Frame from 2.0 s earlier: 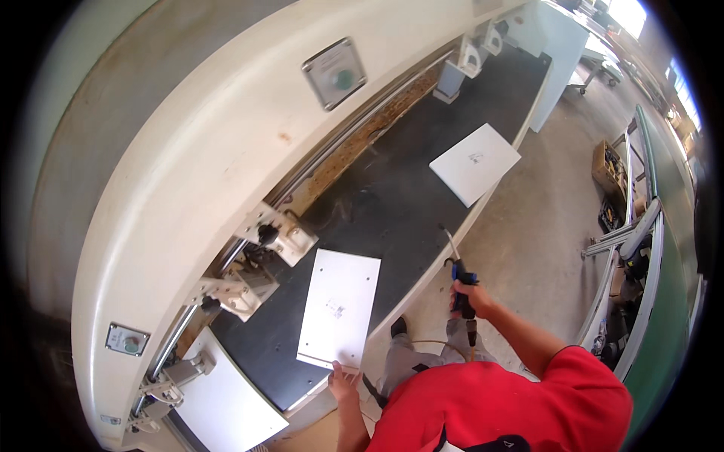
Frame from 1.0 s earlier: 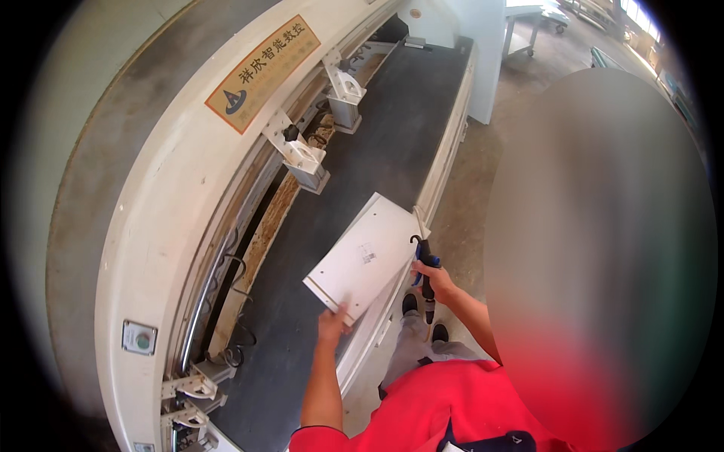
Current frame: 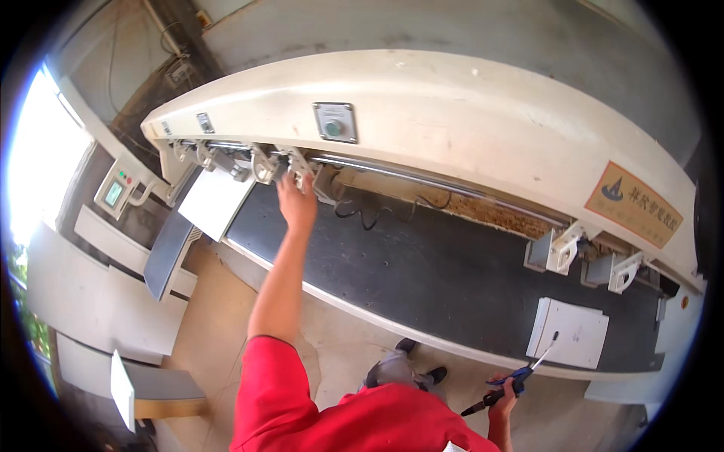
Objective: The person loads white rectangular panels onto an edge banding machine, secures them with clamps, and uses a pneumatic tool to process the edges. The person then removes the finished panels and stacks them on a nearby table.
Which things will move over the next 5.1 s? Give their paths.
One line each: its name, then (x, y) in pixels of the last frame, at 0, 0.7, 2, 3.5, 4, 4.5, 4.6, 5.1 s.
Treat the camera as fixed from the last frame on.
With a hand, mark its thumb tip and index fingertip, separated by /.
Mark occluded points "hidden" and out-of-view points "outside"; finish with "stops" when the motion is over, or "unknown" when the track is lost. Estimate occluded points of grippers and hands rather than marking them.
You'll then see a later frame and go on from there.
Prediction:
blue and black air blow gun: (515, 379) (477, 345) (252, 294) (135, 370) (140, 333) (215, 331) (220, 345) (291, 391)
large white square panel: (121, 390) (121, 390) (121, 390) (115, 388) (129, 385) (115, 342) (119, 330) (196, 293)
sliding clamp with black knob: (308, 179) (366, 176) hidden hidden hidden (409, 209) stops
left hand: (312, 176)/(297, 172) (352, 159)/(362, 175) (257, 413)/(252, 414) (142, 400)/(145, 402) (146, 413)/(149, 408) (125, 374)/(127, 364) (125, 360)/(129, 349) (193, 314)/(199, 302)
right hand: (513, 377)/(504, 375) (475, 340)/(468, 339) (240, 295)/(251, 304) (135, 372)/(137, 371) (139, 334)/(144, 340) (211, 324)/(214, 334) (217, 341)/(221, 352) (285, 384)/(287, 393)

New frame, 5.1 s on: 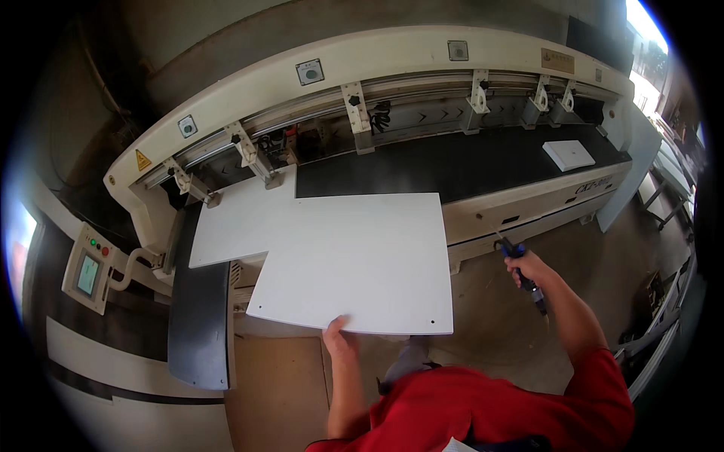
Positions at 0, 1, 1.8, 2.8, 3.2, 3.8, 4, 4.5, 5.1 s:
blue and black air blow gun: (516, 255) (530, 198) (446, 234) (420, 233) (407, 235) (404, 237) (411, 251) (408, 220) (409, 267)
large white square panel: (356, 262) (438, 181) (433, 187) (434, 188) (428, 189) (426, 190) (429, 208) stops
sliding clamp with black knob: (476, 105) (476, 105) (476, 105) (472, 102) (458, 104) stops
left hand: (342, 321)/(337, 304) (482, 235)/(467, 229) (456, 247)/(449, 252) (439, 239)/(438, 245) (427, 242)/(426, 245) (424, 246)/(420, 253) (426, 260)/(423, 266) (405, 240)/(398, 236) (381, 258)/(386, 244)
right hand: (505, 260)/(512, 269) (525, 200)/(522, 208) (463, 63)/(469, 65) (477, 92)/(480, 87) (461, 90)/(467, 88) (490, 220)/(492, 223) (486, 274)/(482, 275) (486, 240)/(489, 245) (468, 246)/(463, 254)

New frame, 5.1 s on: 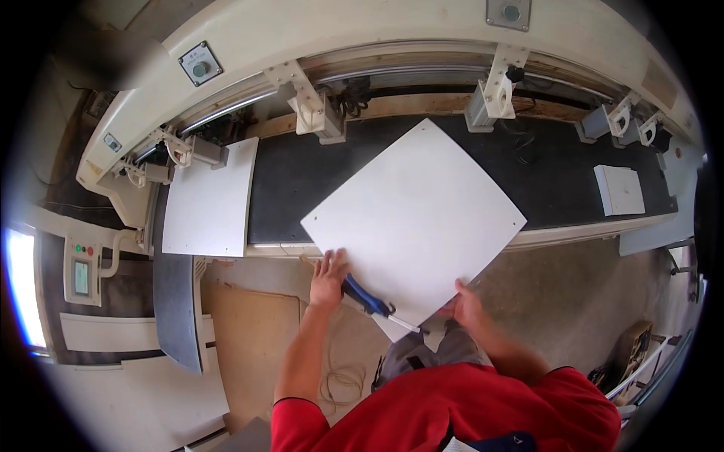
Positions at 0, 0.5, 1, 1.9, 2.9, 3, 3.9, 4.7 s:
blue and black air blow gun: (369, 299) (395, 281) (407, 246) (445, 244) (445, 202) (465, 209) (279, 258) (233, 300)
large white square panel: (414, 224) (404, 195) (413, 179) (408, 178) (389, 182) stops
large white square panel: (209, 202) (209, 202) (209, 202) (209, 202) (209, 202) (209, 202) (205, 276) (206, 249)
left hand: (339, 281)/(349, 266) (366, 282)/(372, 264) (371, 258)/(375, 240) (410, 252)/(415, 227) (375, 280)/(377, 263) (327, 271)/(330, 261) (237, 342)/(241, 350) (198, 285)/(201, 284)
right hand: (450, 289)/(442, 292) (411, 267)/(406, 268) (454, 237)/(446, 258) (538, 24)/(540, 24) (444, 203)/(431, 200) (466, 199)/(454, 203) (273, 256)/(284, 268) (230, 295)/(232, 307)

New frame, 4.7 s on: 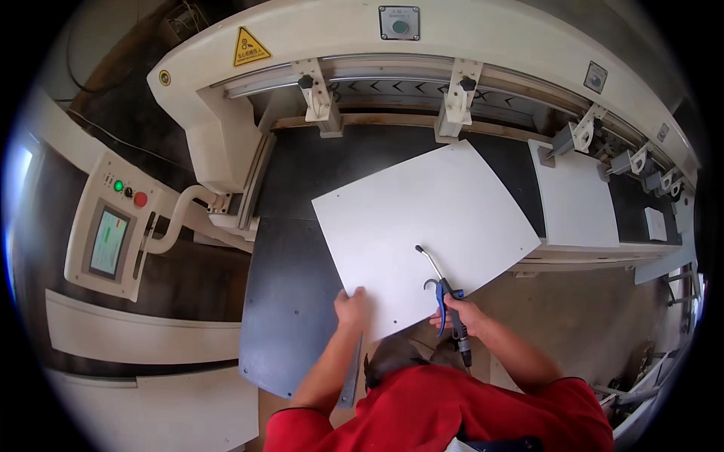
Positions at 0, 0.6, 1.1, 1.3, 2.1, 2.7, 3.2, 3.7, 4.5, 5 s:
blue and black air blow gun: (448, 301) (481, 295) (483, 269) (488, 207) (438, 93) (436, 92) (441, 88) (465, 92) (554, 364) (614, 340)
large white square panel: (577, 198) (577, 198) (577, 198) (577, 198) (577, 198) (577, 198) (577, 198) (577, 198) (577, 198) (597, 213)
large white square panel: (424, 235) (386, 191) (390, 180) (389, 179) (386, 182) (388, 183) (388, 180) (389, 181) (404, 181) (404, 181)
left hand: (361, 287)/(357, 286) (366, 262)/(380, 228) (365, 246)/(379, 213) (380, 245)/(390, 210) (387, 246)/(392, 210) (386, 247)/(392, 211) (386, 246)/(393, 211) (386, 244)/(392, 212) (529, 257)/(542, 232) (545, 249)/(559, 232)
right hand: (448, 294)/(439, 310) (480, 288)/(469, 301) (477, 267)/(471, 276) (475, 210)/(479, 223) (425, 99)/(441, 124) (422, 99)/(438, 125) (427, 98)/(445, 118) (452, 103)/(466, 122) (548, 368)/(545, 375) (613, 338)/(606, 341)

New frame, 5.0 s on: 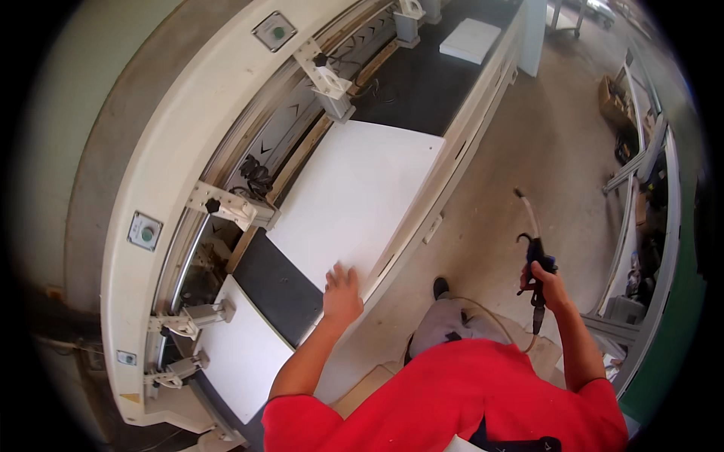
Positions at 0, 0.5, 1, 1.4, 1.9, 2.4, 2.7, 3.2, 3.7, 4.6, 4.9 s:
blue and black air blow gun: (537, 260) (470, 218) (502, 209) (489, 189) (492, 174) (494, 146) (490, 177) (470, 179) (467, 151) (473, 155) (464, 150)
large white square panel: (354, 203) (303, 159) (316, 167) (435, 172) (419, 195) (382, 220) stops
left hand: (349, 300)/(346, 269) (235, 276)/(231, 259) (266, 299)/(259, 279) (477, 284)/(463, 267) (393, 284)/(363, 294) (429, 301)/(429, 317) (456, 280)/(464, 289) (425, 284)/(431, 284) (427, 287)/(429, 283) (344, 275)/(337, 276) (387, 269)/(389, 273)
right hand: (532, 264)/(527, 271) (467, 233)/(469, 235) (505, 213)/(513, 219) (481, 200)/(479, 200) (488, 190)/(486, 181) (487, 158)/(487, 152) (484, 188)/(484, 183) (467, 190)/(466, 187) (461, 159)/(462, 159) (465, 166)/(465, 162) (460, 162)/(460, 157)

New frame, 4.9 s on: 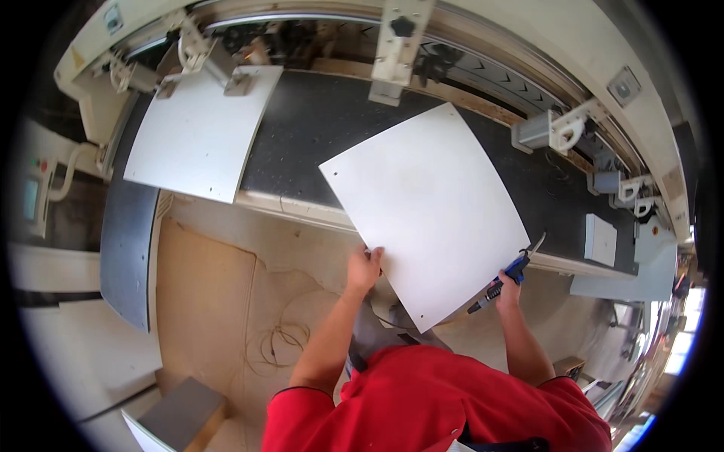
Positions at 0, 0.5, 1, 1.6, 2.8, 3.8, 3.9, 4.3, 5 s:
blue and black air blow gun: (512, 271) (502, 292) (513, 282) (535, 261) (516, 293) (261, 230) (267, 218) (239, 273) (376, 406)
large white square panel: (430, 212) (445, 221) (445, 193) (442, 178) (447, 167) stops
large white square panel: (201, 133) (201, 133) (201, 133) (201, 133) (201, 133) (174, 209) (175, 233) (169, 273) (336, 325)
left hand: (380, 247)/(376, 249) (413, 288)/(412, 290) (424, 269)/(441, 233) (422, 254)/(441, 216) (404, 247)/(404, 223) (204, 301)/(210, 307) (191, 322)/(200, 332) (151, 318)/(165, 316) (253, 270)/(257, 272)
right hand: (501, 271)/(504, 268) (490, 301)/(493, 299) (503, 283)/(503, 282) (529, 259)/(525, 270) (517, 288)/(502, 292) (250, 230)/(264, 246) (255, 213)/(268, 231) (229, 265)/(232, 281) (385, 404)/(367, 396)

